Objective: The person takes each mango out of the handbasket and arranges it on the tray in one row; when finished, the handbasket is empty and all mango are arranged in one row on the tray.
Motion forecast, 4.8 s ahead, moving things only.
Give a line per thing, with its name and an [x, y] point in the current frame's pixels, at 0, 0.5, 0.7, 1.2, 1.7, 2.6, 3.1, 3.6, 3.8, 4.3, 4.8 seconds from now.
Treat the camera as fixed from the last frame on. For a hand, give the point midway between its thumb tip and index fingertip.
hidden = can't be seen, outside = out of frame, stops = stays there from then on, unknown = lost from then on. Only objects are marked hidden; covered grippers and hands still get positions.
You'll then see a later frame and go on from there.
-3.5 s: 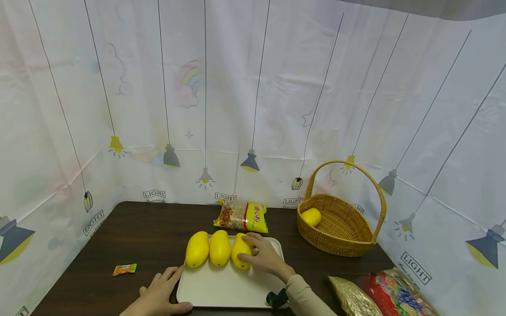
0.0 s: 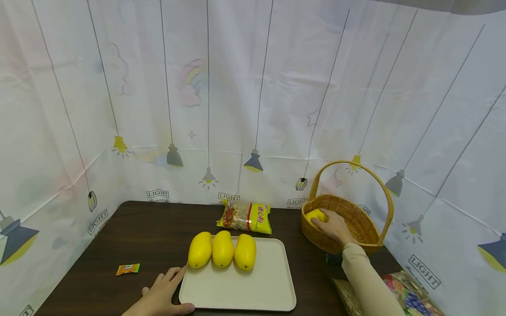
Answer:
yellow mango: [315, 217] [315, 216] [314, 216] [314, 216] [313, 217] [322, 210] [323, 206] [307, 210] [297, 217] [275, 242] [268, 252]
right hand: [322, 212] [321, 212] [320, 212] [319, 213] [319, 213] [327, 206] [327, 202] [314, 208] [304, 215] [281, 239] [275, 248]

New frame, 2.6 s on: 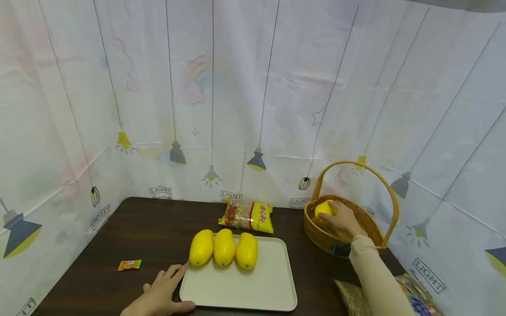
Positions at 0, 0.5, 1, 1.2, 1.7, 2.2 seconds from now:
yellow mango: [325, 211] [326, 206] [310, 210] [300, 217] [277, 241] [269, 252]
right hand: [330, 206] [330, 203] [317, 208] [307, 215] [283, 239] [276, 248]

